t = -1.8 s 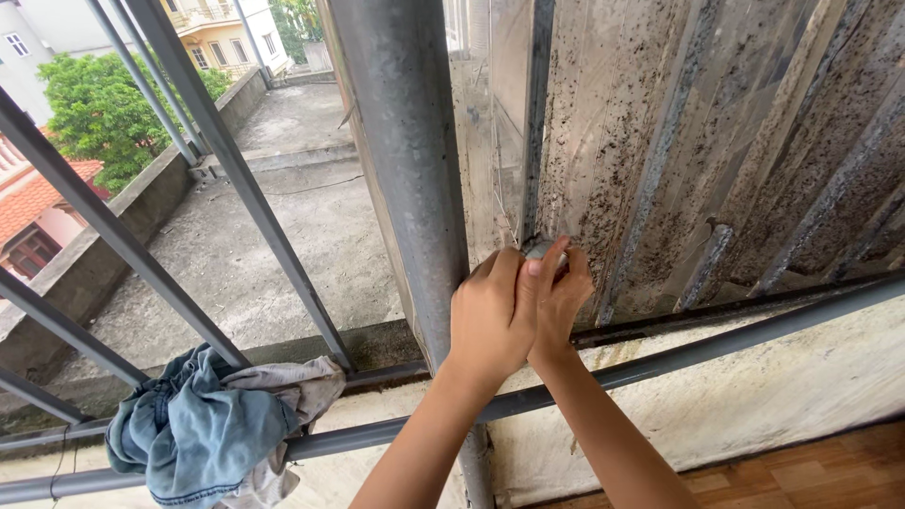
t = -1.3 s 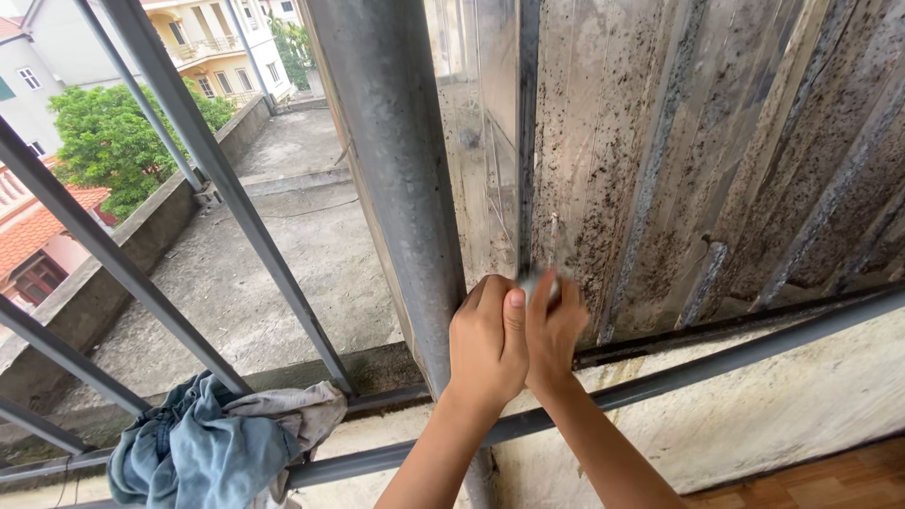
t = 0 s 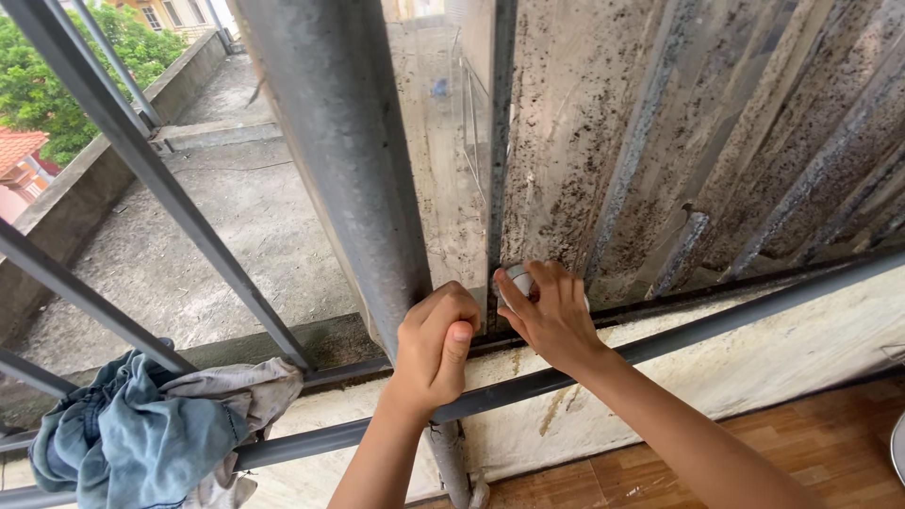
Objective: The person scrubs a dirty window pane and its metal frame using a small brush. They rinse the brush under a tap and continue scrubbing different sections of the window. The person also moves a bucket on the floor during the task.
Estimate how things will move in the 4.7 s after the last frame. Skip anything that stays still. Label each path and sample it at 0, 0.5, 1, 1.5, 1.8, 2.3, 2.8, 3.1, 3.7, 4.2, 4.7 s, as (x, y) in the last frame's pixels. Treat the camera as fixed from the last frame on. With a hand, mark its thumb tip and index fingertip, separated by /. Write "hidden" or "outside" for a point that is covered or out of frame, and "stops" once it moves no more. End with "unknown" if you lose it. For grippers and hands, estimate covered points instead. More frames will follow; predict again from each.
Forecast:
small oval scrub brush: (526, 284) (589, 263) (534, 331) (540, 325) (539, 319) (554, 323) (548, 322) (569, 322) (641, 304) (615, 311) (612, 307)
left hand: (469, 321)/(472, 324) (468, 365)/(470, 373) (456, 377)/(462, 387) (460, 380)/(465, 389) (487, 374)/(492, 384) (473, 375)/(478, 389) (475, 374)/(481, 385) (473, 377)/(481, 389) (510, 357)/(514, 366) (519, 347)/(522, 360) (561, 293)/(562, 306)
right hand: (503, 311)/(502, 277) (569, 266)/(614, 219) (539, 361)/(515, 313) (532, 342)/(517, 299) (524, 344)/(514, 292) (544, 331)/(527, 293) (531, 344)/(515, 297) (562, 346)/(530, 303) (635, 338)/(633, 278) (604, 338)/(595, 288) (614, 329)/(595, 290)

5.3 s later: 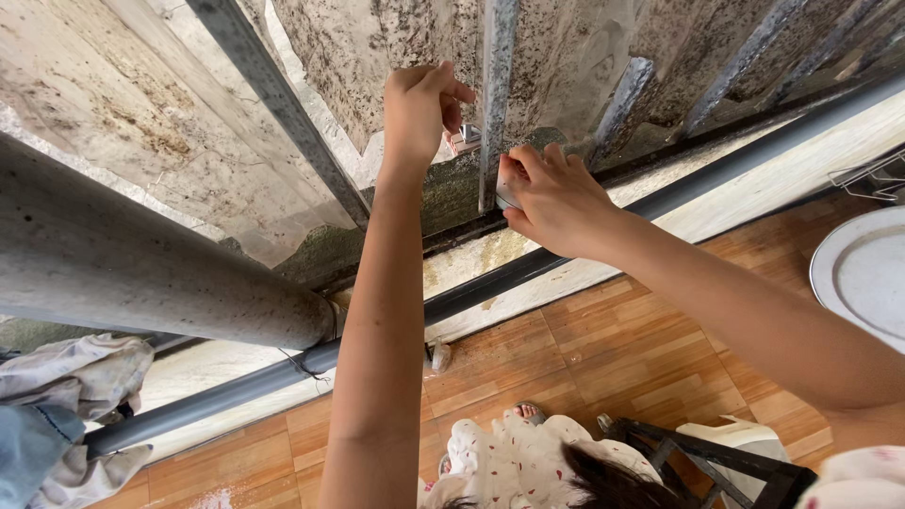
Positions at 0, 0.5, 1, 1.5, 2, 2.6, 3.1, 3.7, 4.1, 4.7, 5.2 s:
small oval scrub brush: (526, 195) (547, 178) (599, 180) (540, 205) (558, 191) (561, 210) (431, 246) (444, 233) (463, 223) (581, 197) (535, 185)
left hand: (443, 61)/(466, 99) (443, 73)/(462, 112) (444, 76)/(465, 114) (451, 84)/(469, 120) (453, 95)/(468, 129) (455, 174)/(454, 186) (337, 267)/(351, 262) (349, 243)/(365, 238) (336, 250)/(356, 242) (365, 274)/(375, 265) (501, 279)/(496, 265)
right hand: (510, 216)/(510, 173) (545, 215)/(528, 163) (599, 219)/(574, 136) (550, 237)/(521, 196) (570, 223)/(531, 181) (548, 243)/(547, 204) (442, 277)/(405, 231) (449, 266)/(415, 215) (450, 262)/(414, 211) (567, 238)/(553, 186) (507, 229)/(532, 169)

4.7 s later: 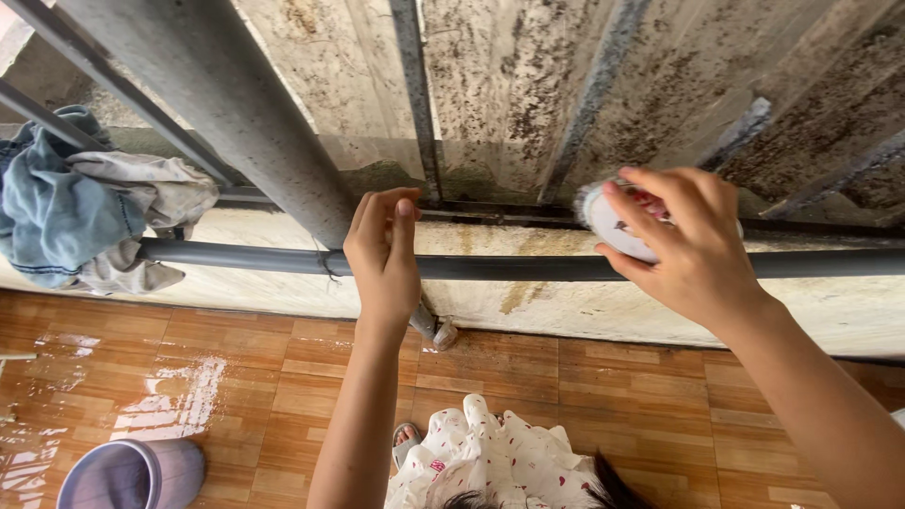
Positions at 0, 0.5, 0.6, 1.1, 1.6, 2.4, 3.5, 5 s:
small oval scrub brush: (633, 219) (593, 184) (594, 150) (568, 172) (589, 158) (594, 144) (735, 186) (858, 184)
left hand: (405, 197)/(418, 196) (521, 255)/(521, 240) (506, 237)/(505, 224) (468, 211)/(473, 203) (472, 213)/(487, 208) (475, 208)/(489, 209) (662, 193)/(665, 188) (790, 148)/(765, 109)
right hand: (603, 255)/(610, 195) (549, 218)/(595, 164) (539, 163)/(594, 121) (563, 181)/(522, 176) (565, 192)/(530, 166) (563, 165)/(533, 138) (704, 186)/(708, 181) (795, 230)/(856, 168)

